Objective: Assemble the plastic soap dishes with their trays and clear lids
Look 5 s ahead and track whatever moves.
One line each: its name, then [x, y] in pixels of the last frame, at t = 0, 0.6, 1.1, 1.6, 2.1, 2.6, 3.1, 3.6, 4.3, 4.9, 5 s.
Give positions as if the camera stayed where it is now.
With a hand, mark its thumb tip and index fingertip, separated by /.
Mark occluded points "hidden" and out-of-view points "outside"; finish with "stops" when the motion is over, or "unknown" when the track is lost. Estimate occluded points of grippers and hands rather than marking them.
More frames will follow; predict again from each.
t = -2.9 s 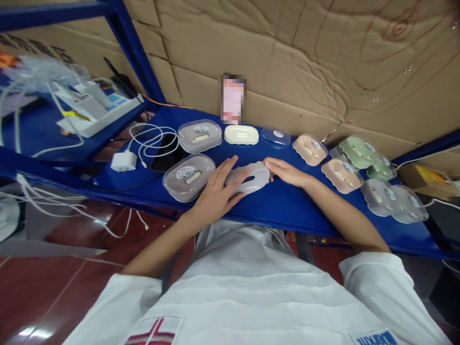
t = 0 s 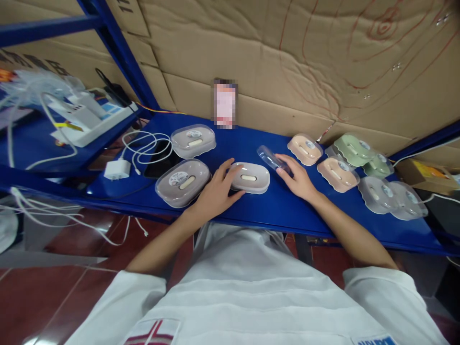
gray slotted soap dish: [250, 177] [250, 180] [278, 149] [272, 146] stops
clear plastic lid: [272, 158] [251, 176] [279, 145] [275, 142] [275, 142] [275, 142] [275, 142] [280, 137] stops
gray slotted soap dish: [183, 183] [183, 183] [183, 183] [204, 178] [248, 170] [259, 170] [260, 168] [263, 170] stops
clear plastic lid: [180, 179] [180, 179] [180, 179] [202, 173] [241, 149] [235, 152] stops
gray slotted soap dish: [193, 142] [193, 142] [193, 142] [193, 142] [193, 142] [193, 142] [193, 142] [193, 142] [193, 142] [218, 147] [218, 144]
clear plastic lid: [193, 137] [193, 137] [193, 137] [193, 137] [193, 137] [193, 137] [193, 137] [193, 137] [207, 129] [215, 135] [212, 135]
peach slotted soap dish: [305, 149] [305, 149] [305, 149] [305, 149] [305, 149] [302, 152] [295, 149] [309, 150] stops
clear plastic lid: [306, 146] [306, 146] [306, 146] [309, 145] [316, 148] stops
left hand: [242, 189]/[243, 166] [244, 192]/[243, 169] [244, 190]/[248, 174] [208, 188]/[207, 176] [246, 153]/[248, 150] [258, 176]/[257, 172] [257, 174]/[258, 172] [257, 161]/[257, 157] [221, 126]/[214, 124] [226, 147]/[221, 144] [225, 150]/[218, 148]
right hand: [277, 171]/[273, 156] [258, 193]/[248, 179] [279, 163]/[283, 147] [303, 155]/[308, 146] [310, 153]/[307, 144] [299, 157]/[296, 151] [301, 153]/[300, 147] [277, 140]/[274, 132] [270, 154]/[267, 147] stops

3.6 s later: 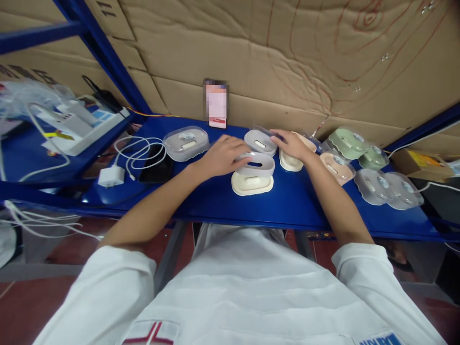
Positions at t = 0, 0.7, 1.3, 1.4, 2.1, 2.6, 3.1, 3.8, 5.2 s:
gray slotted soap dish: [260, 143] [260, 143] [262, 142] [263, 140] [253, 134] stops
gray slotted soap dish: [255, 165] [255, 165] [255, 165] [255, 165] [255, 165] [255, 165] [255, 165] [270, 172] [292, 134]
gray slotted soap dish: [187, 145] [187, 145] [211, 148] [211, 145] [215, 131] [239, 145] stops
clear plastic lid: [186, 139] [198, 130] [207, 136] [204, 136] [194, 128] [199, 133] stops
peach slotted soap dish: [338, 169] [338, 169] [338, 169] [338, 169] [338, 169] [338, 169] [314, 172] [281, 153] [294, 155]
clear plastic lid: [339, 163] [339, 163] [339, 163] [339, 163] [317, 143] [321, 151] [323, 157] [330, 171] [330, 171]
clear plastic lid: [353, 140] [353, 140] [353, 140] [353, 140] [353, 140] [353, 140] [353, 140] [353, 140] [347, 132]
left hand: [250, 160]/[250, 155] [213, 127]/[205, 125] [219, 147]/[214, 145] [218, 151]/[212, 148] [214, 137]/[215, 127] [237, 154]/[243, 147] [240, 156]/[245, 151] [259, 184]/[263, 180] [249, 161]/[254, 158]
right hand: [270, 138]/[267, 130] [263, 152]/[261, 145] [264, 149]/[259, 142] [263, 152]/[260, 142] [313, 145]/[312, 136] [316, 159]/[313, 147] [308, 178]/[311, 171] [285, 157]/[280, 152] [336, 138]/[342, 126]

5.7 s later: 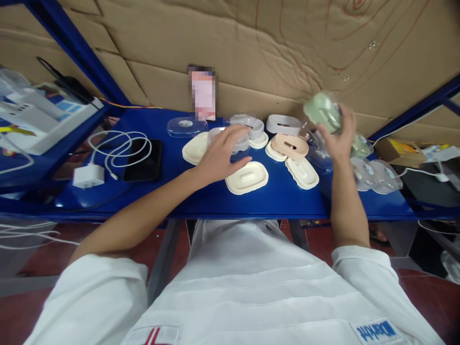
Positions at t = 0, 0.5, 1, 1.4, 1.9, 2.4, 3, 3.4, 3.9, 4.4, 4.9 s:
green slotted soap dish: [323, 113] [254, 152] [248, 139] [254, 155] [270, 118] [257, 122] stops
cream soap tray: hidden hidden [248, 155] [248, 168] [254, 151] stops
clear plastic lid: [328, 107] [279, 123] [286, 118] [286, 118] hidden hidden hidden hidden hidden hidden hidden
gray slotted soap dish: [364, 175] [364, 175] [364, 175] [364, 175] [364, 175] [364, 175] [354, 176] [291, 158] [243, 129] [239, 134] [286, 110]
cream soap tray: hidden hidden hidden hidden hidden hidden hidden hidden [239, 146] [226, 146] [249, 143]
clear plastic lid: [367, 171] [367, 171] [367, 171] [367, 171] [367, 171] [367, 171] [360, 174] [308, 154] [280, 118] hidden hidden
left hand: [250, 158]/[251, 132] [255, 174]/[252, 127] [253, 162]/[239, 122] [258, 175]/[251, 134] [252, 167]/[252, 134] [250, 168]/[254, 147] [250, 163]/[254, 159] [259, 189]/[258, 129] [243, 153]/[226, 102] [244, 155]/[229, 105] [247, 152]/[236, 124]
right hand: [314, 128]/[334, 108] [287, 142]/[287, 119] [266, 160]/[262, 135] [263, 168]/[255, 154] [281, 132]/[276, 127] [259, 105]/[264, 105] [343, 177]/[359, 169] [300, 181]/[321, 154] [275, 122]/[276, 108] [251, 155]/[240, 140] [286, 125]/[287, 112]

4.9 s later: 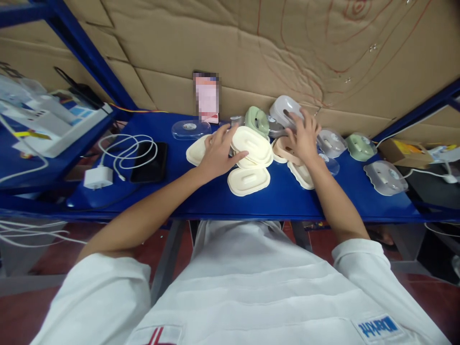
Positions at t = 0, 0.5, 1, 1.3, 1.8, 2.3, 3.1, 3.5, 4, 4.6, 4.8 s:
cream soap tray: [249, 180] [249, 180] [252, 185] [253, 181] [240, 177] stops
gray slotted soap dish: [287, 112] [313, 150] stops
cream soap tray: [252, 145] [263, 154] [272, 162] [270, 162] [265, 172] stops
gray slotted soap dish: [331, 144] [331, 144] [331, 144] [329, 140] [317, 110] [250, 138] [261, 120] [260, 146] [261, 149] [262, 154] [262, 154]
cream soap tray: hidden hidden hidden hidden [311, 111] [249, 155] [243, 136] [217, 113] [247, 138] [266, 143] [265, 144]
clear plastic lid: [334, 140] [334, 140] [334, 140] [332, 136] [328, 105] [288, 116] stops
left hand: [249, 153]/[239, 125] [255, 173]/[261, 161] [262, 188]/[270, 177] [252, 189]/[269, 179] [263, 180]/[262, 134] [253, 161]/[237, 110] [247, 156]/[232, 110] [226, 129]/[195, 92] [251, 162]/[238, 114] [255, 165]/[258, 145] [253, 164]/[260, 149]
right hand: [288, 127]/[289, 114] [327, 143]/[334, 135] [343, 130]/[344, 124] [328, 143]/[341, 135] [329, 121]/[339, 106] [289, 129]/[294, 109] [272, 145]/[262, 133] [273, 144]/[269, 143] [261, 161]/[251, 143] [352, 122]/[353, 115] [371, 165]/[404, 161]

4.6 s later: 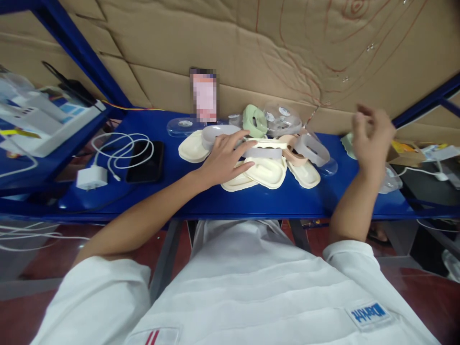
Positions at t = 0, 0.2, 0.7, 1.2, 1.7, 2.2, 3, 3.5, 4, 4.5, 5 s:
cream soap tray: [266, 143] [275, 152] stops
gray slotted soap dish: [390, 180] [380, 176] [324, 146] [246, 137] [224, 114] [251, 145] [245, 138] [256, 134] [263, 130] [335, 140] [330, 140]
cream soap tray: hidden hidden hidden [248, 140] [225, 116] [253, 147] [240, 162] [211, 124] [227, 173] [218, 185] [220, 180]
clear plastic lid: [392, 175] [384, 172] [329, 143] [277, 123] [292, 128] stops
left hand: [254, 165]/[257, 145] [253, 164]/[259, 149] [262, 182]/[256, 127] [251, 157]/[228, 107] [234, 136]/[202, 98] [249, 175]/[233, 114] [241, 141]/[226, 115] [195, 109]/[194, 108] [236, 144]/[237, 140] [244, 156]/[245, 155] [216, 197]/[218, 183]
right hand: [349, 122]/[350, 115] [367, 164]/[399, 159] [318, 174]/[346, 143] [284, 141]/[287, 114] [271, 150]/[273, 134] [272, 172]/[265, 147] [255, 167]/[257, 148] [262, 164]/[266, 145] [269, 154]/[276, 138] [338, 145]/[345, 143] [344, 145]/[364, 144]

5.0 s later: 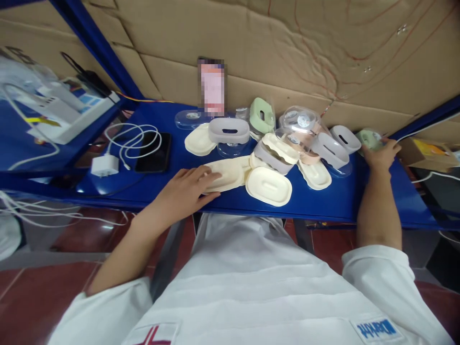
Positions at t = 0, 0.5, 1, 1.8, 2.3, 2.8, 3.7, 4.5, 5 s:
cream soap tray: [268, 186] [268, 186] [268, 186] [268, 186] [268, 186] [268, 186] [268, 186] [263, 203] [263, 203]
cream soap tray: [223, 175] [210, 163] [205, 167] stops
green slotted soap dish: [370, 140] [358, 103] [247, 112] [240, 113] [243, 105] [274, 109] [274, 113] stops
cream soap tray: hidden [339, 105] [301, 112] [241, 125] [242, 121] [241, 114] [281, 99] [283, 111] [283, 111]
clear plastic lid: [374, 137] [369, 97] [248, 99] [311, 120] [309, 124] stops
left hand: [218, 192]/[221, 179] [217, 175]/[207, 152] [241, 135]/[243, 99] [240, 128]/[224, 97] [239, 128]/[229, 96] [239, 126]/[227, 96] [247, 131]/[246, 114] [248, 215]/[256, 219] [252, 216]/[259, 206]
right hand: [359, 144]/[382, 145] [346, 127]/[377, 108] [253, 125]/[256, 99] [263, 107]/[273, 104] [258, 104]/[258, 114] [273, 95]/[277, 108] [278, 100]/[281, 99] [280, 178]/[274, 161] [287, 180]/[288, 170]

